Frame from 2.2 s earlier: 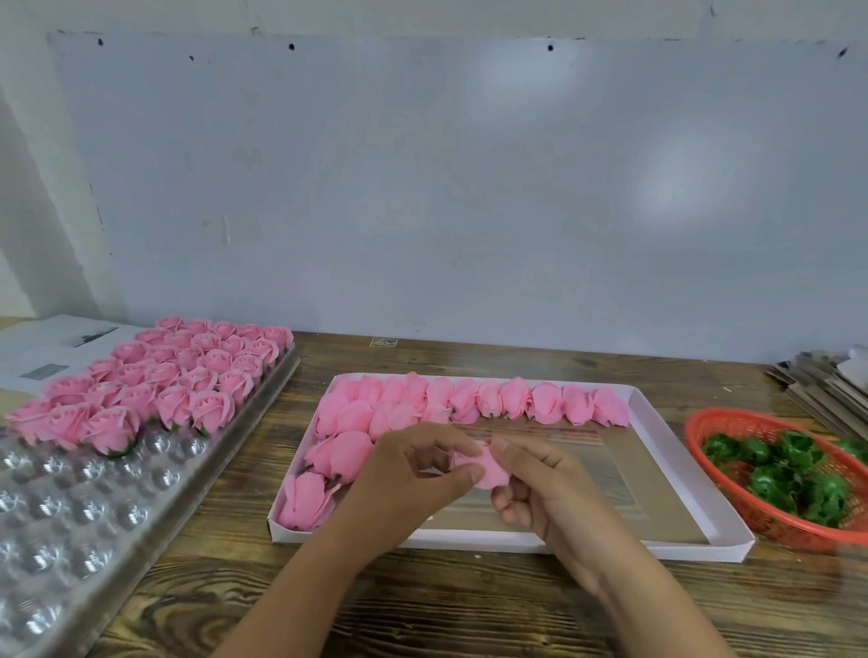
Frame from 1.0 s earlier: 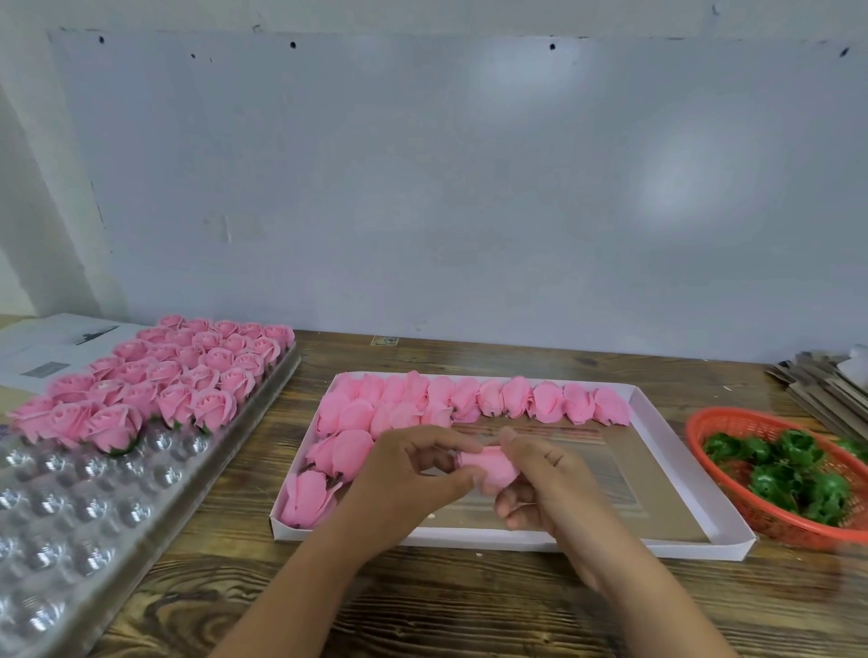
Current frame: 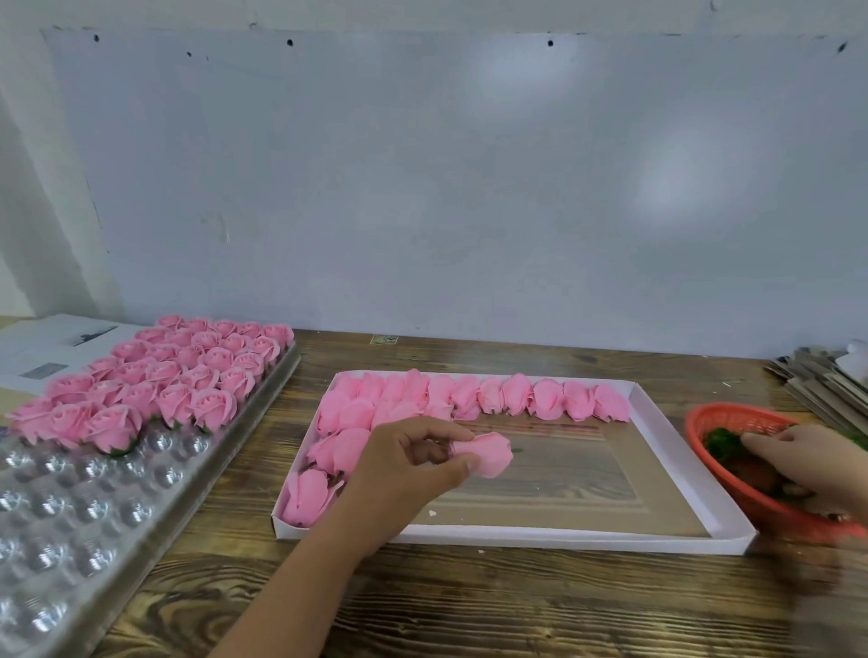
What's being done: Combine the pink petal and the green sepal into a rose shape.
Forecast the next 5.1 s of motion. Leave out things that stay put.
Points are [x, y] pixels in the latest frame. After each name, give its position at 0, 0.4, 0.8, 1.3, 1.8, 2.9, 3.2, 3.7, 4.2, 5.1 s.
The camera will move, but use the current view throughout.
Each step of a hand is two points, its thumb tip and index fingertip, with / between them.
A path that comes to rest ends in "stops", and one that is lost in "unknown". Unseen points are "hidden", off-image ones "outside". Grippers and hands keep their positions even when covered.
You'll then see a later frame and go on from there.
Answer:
green sepal: hidden hidden hidden hidden [574, 452] [521, 454] [512, 450] [507, 442] stops
right hand: [740, 439]/[763, 478] [760, 451]/[768, 444] [768, 447]/[779, 452] [799, 406]/[776, 428] [546, 436]/[559, 423] [515, 471]/[490, 439] [515, 457]/[490, 426] [501, 458]/[502, 418] [507, 456]/[501, 417] [512, 454]/[503, 421]

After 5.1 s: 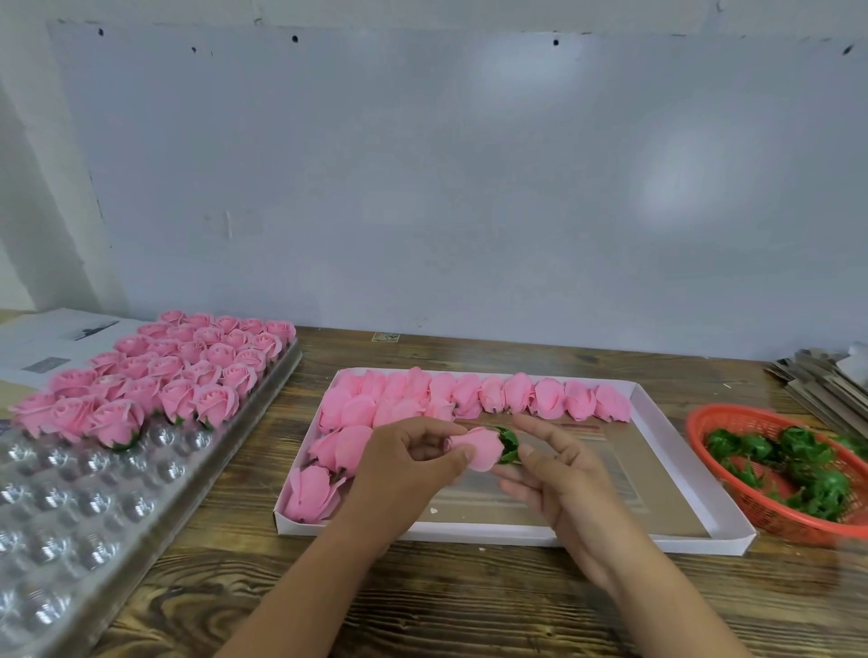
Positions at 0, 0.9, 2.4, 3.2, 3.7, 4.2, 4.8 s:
pink rose head: [479, 449] [476, 453] [487, 450] [476, 466] [478, 463] [475, 478] [472, 495]
left hand: [474, 449]/[477, 423] [477, 456]/[475, 435] [514, 470]/[514, 424] [496, 440]/[503, 407] [527, 511]/[516, 425] [520, 499]/[523, 449] [514, 511]/[527, 482]
right hand: [514, 453]/[505, 420] [501, 461]/[490, 435] [479, 488]/[462, 449] [464, 505]/[461, 459] [473, 498]/[460, 459] [468, 504]/[447, 477] [468, 526]/[441, 499]

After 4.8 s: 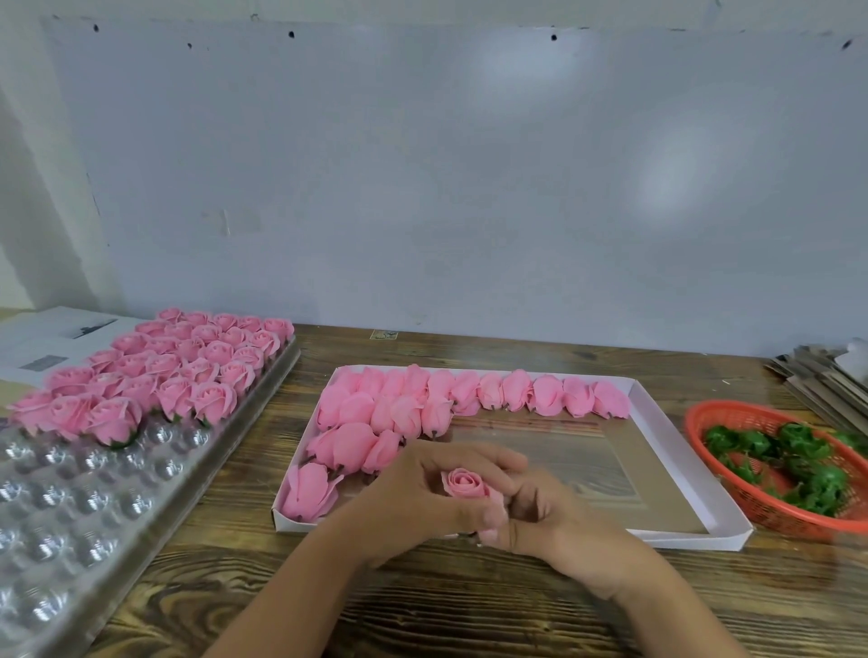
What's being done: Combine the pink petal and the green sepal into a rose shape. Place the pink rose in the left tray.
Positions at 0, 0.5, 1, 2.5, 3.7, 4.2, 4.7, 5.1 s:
pink rose head: [469, 491] [469, 504] [477, 462] [235, 390] [149, 420] [161, 426] [158, 424] [151, 422]
left hand: [511, 508]/[524, 478] [505, 470]/[522, 466] [520, 514]/[519, 429] [267, 413]/[261, 386] [140, 443]/[148, 434] [132, 436]/[150, 425] [139, 423]/[163, 419] [391, 502]/[391, 489]
right hand: [465, 522]/[438, 495] [467, 523]/[441, 499] [467, 495]/[457, 453] [499, 463]/[503, 414] [507, 463]/[503, 417] [506, 465]/[501, 420] [508, 465]/[498, 422] [502, 467]/[489, 441]

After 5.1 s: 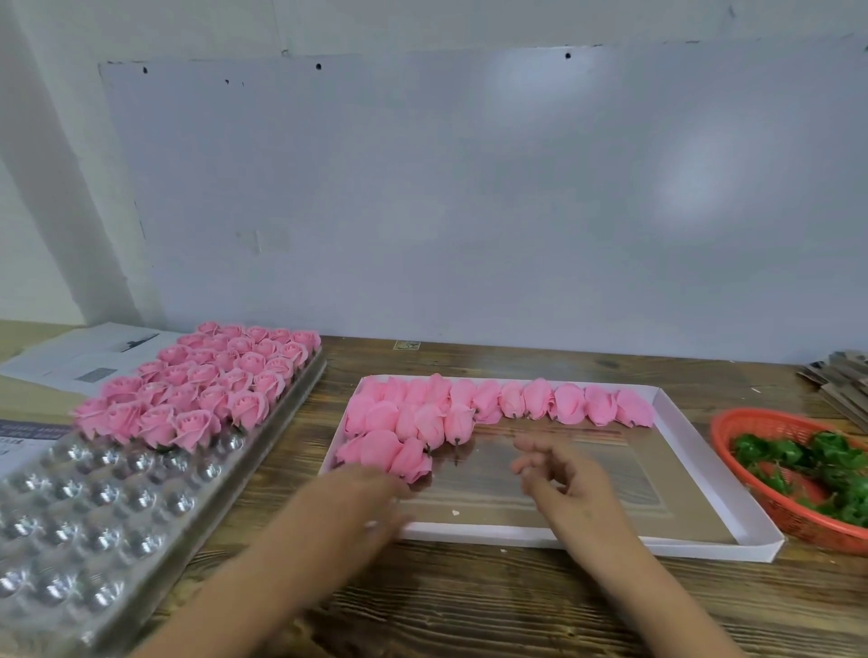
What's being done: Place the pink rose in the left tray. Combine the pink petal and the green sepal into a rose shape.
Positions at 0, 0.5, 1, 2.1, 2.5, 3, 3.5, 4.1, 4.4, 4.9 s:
pink rose head: [458, 425] [458, 425] [458, 422] [482, 467] [473, 464] [483, 468] [479, 468] [472, 471] [483, 481] [483, 498]
left hand: [417, 506]/[417, 493] [431, 561]/[425, 560] [434, 549]/[428, 554] [534, 482]/[538, 465] [528, 472]/[526, 460] [534, 492]/[517, 449] [520, 483]/[511, 460] [503, 450]/[502, 448] [479, 439]/[480, 457] [472, 443]/[480, 473]
right hand: [524, 474]/[511, 447] [470, 433]/[487, 447] [458, 432]/[469, 438] [498, 490]/[477, 459] [490, 489]/[461, 470] [490, 497]/[449, 471] [492, 486]/[449, 471] [484, 477]/[457, 484] [493, 462]/[484, 484] [484, 473]/[474, 482]

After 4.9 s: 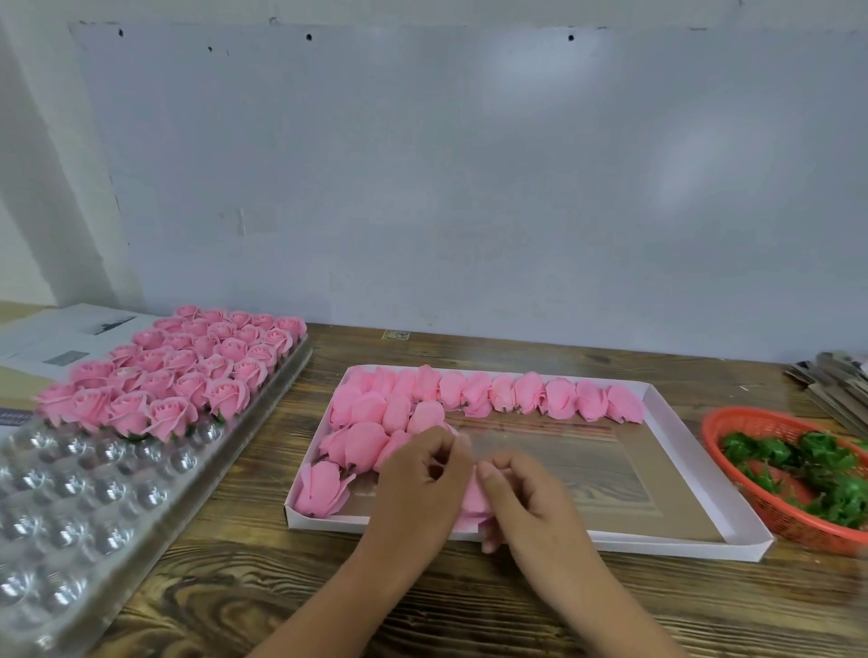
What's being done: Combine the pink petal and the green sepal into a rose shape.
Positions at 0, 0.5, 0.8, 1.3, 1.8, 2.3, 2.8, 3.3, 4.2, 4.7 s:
pink rose head: [472, 497] [474, 482] [467, 489] [460, 486] [461, 480] [460, 486] [445, 464] [455, 502] [458, 489] [453, 480]
left hand: [462, 438]/[469, 469] [506, 472]/[493, 462] [464, 449]/[461, 474] [447, 431]/[443, 469] [446, 412]/[451, 456] [511, 476]/[515, 475] [488, 438]/[490, 463] [473, 424]/[463, 471] [444, 421]/[449, 468] [432, 414]/[447, 472]
right hand: [473, 470]/[462, 479] [490, 455]/[468, 486] [471, 460]/[460, 493] [464, 481]/[455, 471] [466, 478]/[455, 466] [477, 478]/[442, 502] [456, 480]/[433, 452] [458, 467]/[427, 529] [465, 469]/[454, 507] [758, 428]/[758, 434]

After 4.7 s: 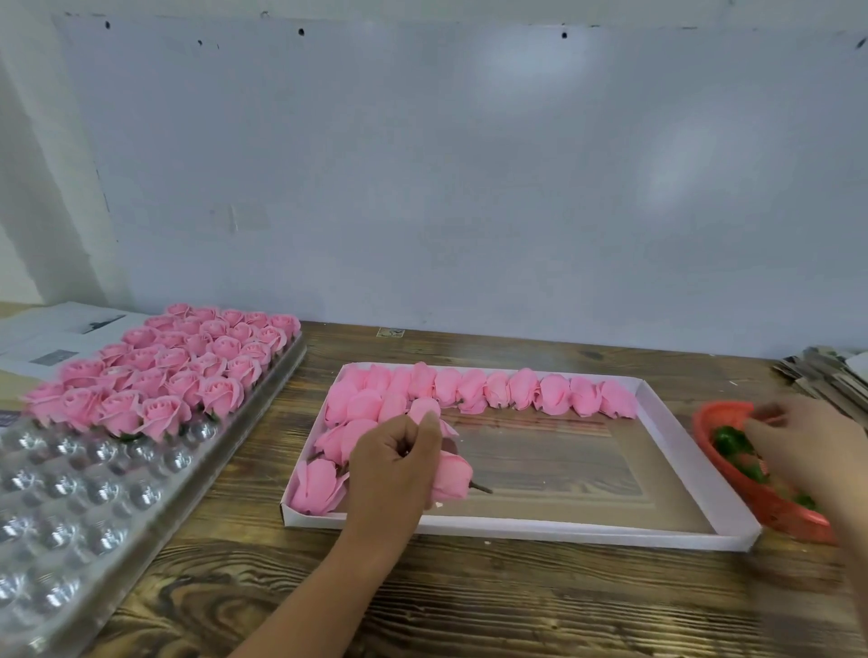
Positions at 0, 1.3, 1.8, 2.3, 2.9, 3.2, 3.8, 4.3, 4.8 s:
pink rose head: [450, 476] [445, 472] [444, 472] [446, 473] [447, 474] [445, 473] [434, 464] stops
green sepal: hidden hidden hidden hidden hidden hidden [481, 462] [456, 467] [458, 468]
left hand: [429, 411]/[444, 468] [419, 410]/[421, 467] [419, 414]/[426, 464] [421, 414]/[428, 465] [422, 416]/[429, 469] [418, 417]/[425, 466] [407, 419]/[408, 465] [413, 426]/[426, 458] [416, 428]/[429, 458]
right hand: [748, 422]/[747, 428] [800, 442]/[803, 479] [796, 407]/[794, 468] [752, 397]/[756, 407] [675, 408]/[666, 406] [563, 419]/[558, 428] [461, 486]/[463, 438] [449, 487]/[445, 436] [448, 488]/[450, 443]

